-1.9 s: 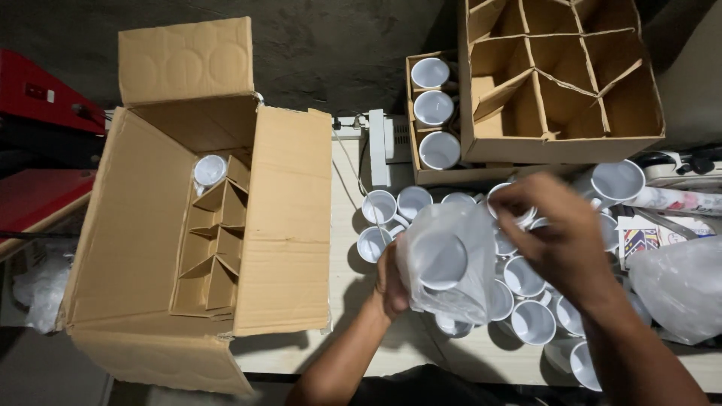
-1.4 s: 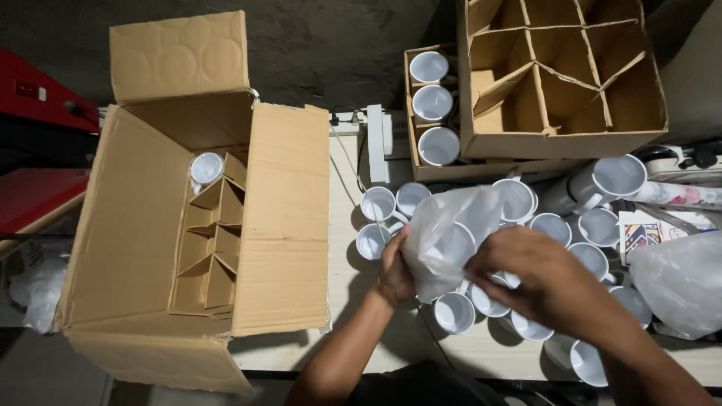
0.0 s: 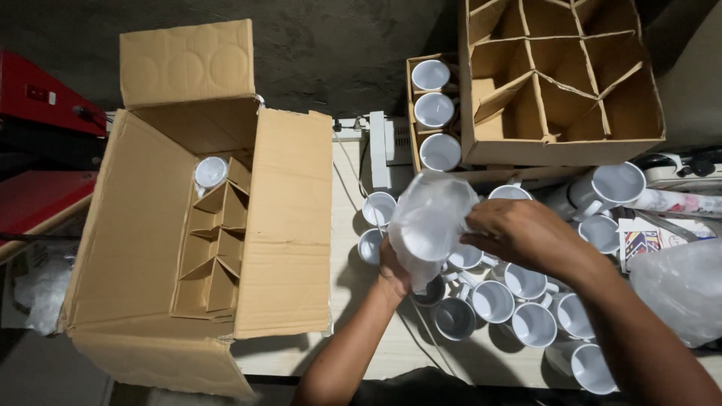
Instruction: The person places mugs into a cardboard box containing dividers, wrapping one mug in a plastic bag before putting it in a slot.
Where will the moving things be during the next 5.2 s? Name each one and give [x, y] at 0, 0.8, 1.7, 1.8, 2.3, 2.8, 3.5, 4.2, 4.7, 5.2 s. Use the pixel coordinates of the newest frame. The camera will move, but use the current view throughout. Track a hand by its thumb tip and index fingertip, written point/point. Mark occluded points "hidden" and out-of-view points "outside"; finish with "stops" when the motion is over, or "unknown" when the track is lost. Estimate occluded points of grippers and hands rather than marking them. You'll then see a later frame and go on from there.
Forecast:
white ceramic mug: [428, 235] [431, 234] [441, 247] [441, 247] [442, 240] [448, 239] [396, 277] [97, 193] [223, 157] [243, 180]
clear plastic bag: [432, 223] [440, 221] [435, 245] [436, 245] [436, 240] [448, 246] [398, 281] [99, 198] [227, 168] [242, 182]
left hand: [396, 220]/[429, 214] [397, 224]/[437, 225] [409, 229]/[444, 232] [409, 230]/[440, 230] [404, 227]/[431, 222] [439, 252]/[432, 216] [392, 293]/[383, 274] [102, 182]/[75, 175] [197, 152]/[218, 155] [234, 183]/[238, 173]
right hand: [468, 248]/[469, 227] [469, 262]/[488, 166] [429, 285]/[455, 270] [426, 284]/[444, 265] [439, 299]/[445, 255] [463, 250]/[473, 217] [417, 271]/[414, 231] [132, 147]/[163, 126] [248, 154]/[236, 118] [241, 183]/[219, 158]

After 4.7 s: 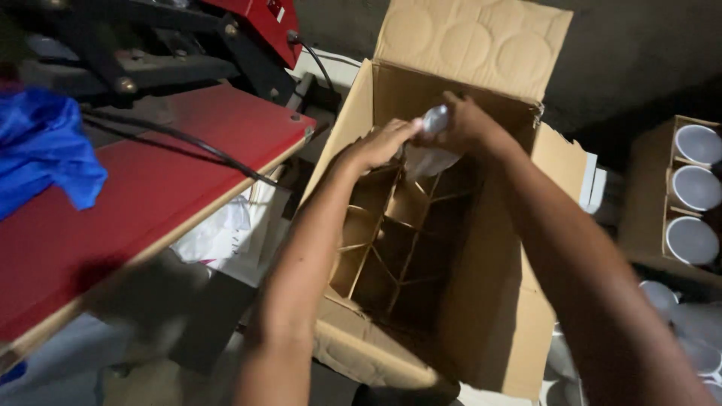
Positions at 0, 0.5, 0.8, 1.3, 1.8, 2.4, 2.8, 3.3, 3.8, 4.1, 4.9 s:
white ceramic mug: [432, 138] [426, 166] [428, 168] [439, 160] [416, 145] stops
clear plastic bag: [430, 151] [424, 168] [427, 169] [439, 162] [417, 145] stops
left hand: [418, 123]/[422, 130] [398, 158]/[402, 147] [399, 164]/[403, 149] [441, 175]/[435, 141] [547, 189]/[549, 163] outside outside outside outside outside outside
right hand: [441, 139]/[447, 92] [426, 169]/[411, 130] [426, 177]/[417, 137] [435, 146]/[442, 136] [620, 306]/[614, 298] outside outside outside outside outside outside

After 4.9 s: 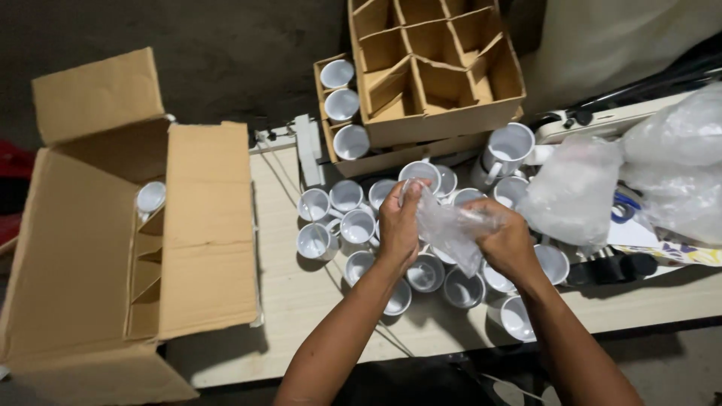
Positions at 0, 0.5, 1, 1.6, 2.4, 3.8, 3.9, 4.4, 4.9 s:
white ceramic mug: [419, 178] [419, 178] [419, 178] [419, 178] [433, 188] [433, 197] [431, 198] [459, 192] [434, 221]
clear plastic bag: [449, 228] [463, 211] [407, 224] [410, 225] [387, 222] [443, 208] [435, 207] [453, 204] [448, 227]
left hand: [417, 185]/[427, 183] [353, 209]/[364, 214] [365, 202]/[363, 191] [372, 229]/[387, 213] [349, 238]/[352, 195] [441, 285]/[472, 267] [439, 276]/[471, 257] [413, 282]/[432, 269] [397, 204]/[412, 185]
right hand: [459, 228]/[462, 206] [518, 177]/[509, 177] [438, 244]/[443, 217] [438, 251]/[436, 188] [416, 205]/[435, 164] [420, 237]/[458, 198] [417, 244]/[451, 201] [447, 232]/[480, 201] [434, 263]/[462, 224]

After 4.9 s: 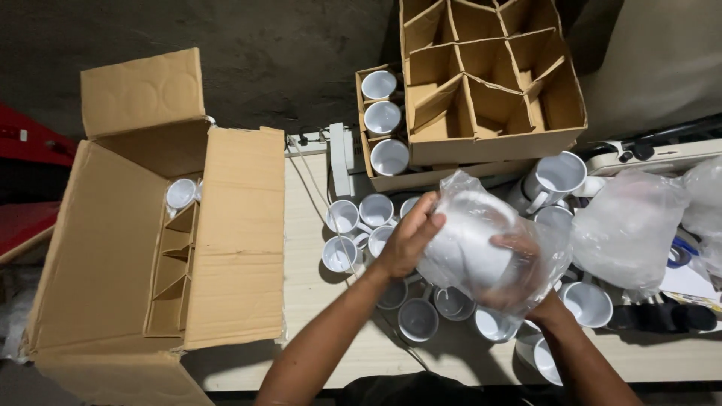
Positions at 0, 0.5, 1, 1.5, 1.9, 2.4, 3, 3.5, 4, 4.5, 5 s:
white ceramic mug: [474, 237] [462, 242] [446, 245] [433, 249] [437, 251] [438, 254] [427, 219] [450, 204] [451, 202] [445, 202] [408, 236]
clear plastic bag: [490, 245] [472, 245] [458, 249] [456, 243] [446, 245] [453, 258] [463, 228] [475, 213] [477, 212] [465, 208] [431, 249]
left hand: [441, 216]/[454, 197] [430, 221]/[447, 216] [405, 224]/[445, 226] [405, 229]/[435, 225] [410, 231]/[443, 231] [404, 227]/[442, 228] [414, 205]/[410, 188] [475, 232]/[467, 182] [469, 232]/[466, 182] [452, 208]/[433, 170] [379, 206]/[410, 201]
right hand: [468, 280]/[505, 243] [453, 282]/[460, 223] [467, 223]/[467, 194] [486, 293]/[485, 219] [526, 248]/[534, 223] [492, 326]/[491, 314] [499, 252]/[497, 254] [470, 226]/[462, 227] [482, 224]/[469, 224] [480, 233]/[466, 219] [479, 371]/[473, 338]

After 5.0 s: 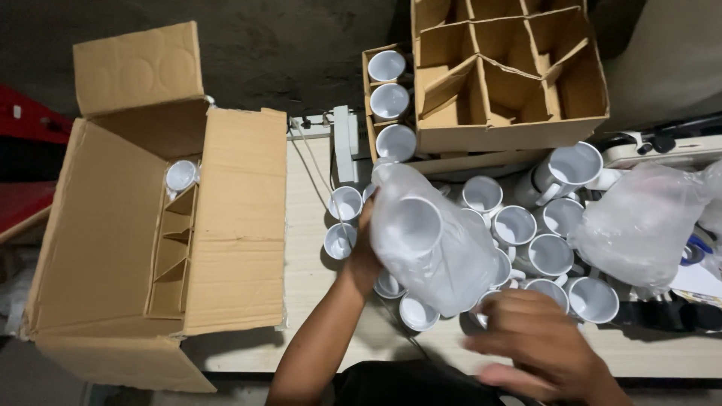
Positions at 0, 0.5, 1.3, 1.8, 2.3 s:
white ceramic mug: [408, 226] [438, 255] [446, 248] [441, 233] [452, 236]
clear plastic bag: [432, 239] [434, 242] [438, 241] [439, 232] [447, 233]
left hand: [379, 194]/[411, 190] [401, 223]/[437, 223] [419, 222]/[451, 230] [402, 216]/[438, 217] [412, 217]/[441, 216]
right hand: [478, 363]/[473, 330] [438, 261]/[435, 230] [433, 274]/[466, 262] [458, 269]/[468, 246] [454, 276]/[458, 245]

